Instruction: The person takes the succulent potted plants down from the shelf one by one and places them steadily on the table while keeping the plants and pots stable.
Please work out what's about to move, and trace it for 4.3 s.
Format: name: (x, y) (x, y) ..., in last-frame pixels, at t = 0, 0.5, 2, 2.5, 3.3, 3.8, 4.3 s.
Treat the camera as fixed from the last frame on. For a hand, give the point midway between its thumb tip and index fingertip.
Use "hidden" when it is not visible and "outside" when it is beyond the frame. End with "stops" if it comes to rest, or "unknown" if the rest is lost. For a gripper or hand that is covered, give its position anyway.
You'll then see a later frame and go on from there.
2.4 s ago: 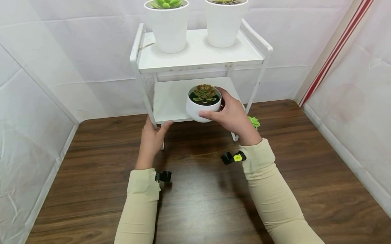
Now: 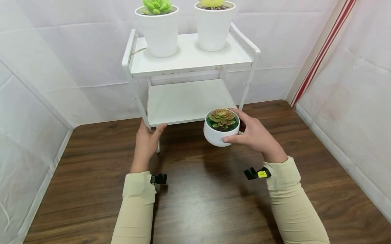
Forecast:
reddish succulent in round white pot: (221, 127) (227, 131) (236, 139) (239, 141) (244, 144) (246, 146) (250, 145)
right hand: (224, 125) (231, 129) (239, 137) (242, 139) (247, 142) (249, 143) (253, 143)

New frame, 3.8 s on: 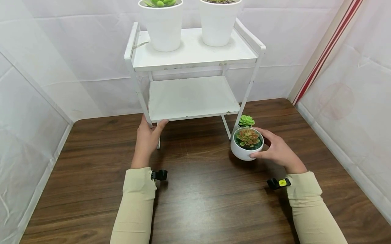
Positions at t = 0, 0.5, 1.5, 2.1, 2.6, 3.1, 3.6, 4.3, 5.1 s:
right hand: (250, 141) (254, 142) (256, 141) (257, 142) (257, 142) (258, 141) (261, 136) (263, 127) (264, 114)

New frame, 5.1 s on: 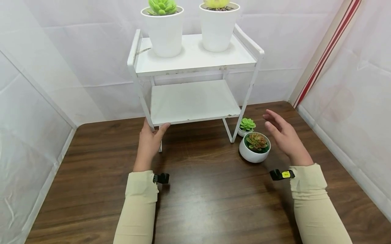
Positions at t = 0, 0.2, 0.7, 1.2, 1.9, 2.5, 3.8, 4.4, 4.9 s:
right hand: (264, 117) (263, 116) (261, 111) (261, 106) (266, 95) (265, 89) (266, 73) (266, 69) (268, 60)

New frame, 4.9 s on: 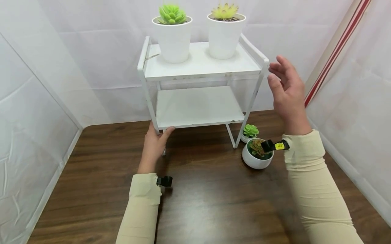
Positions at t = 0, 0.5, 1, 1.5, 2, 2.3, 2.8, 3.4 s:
right hand: (272, 68) (267, 63) (257, 63) (247, 65) stops

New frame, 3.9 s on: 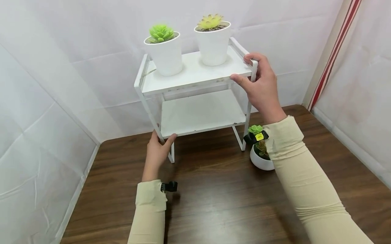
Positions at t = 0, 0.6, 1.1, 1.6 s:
left hand: (170, 129) (163, 122) (157, 117) (152, 109)

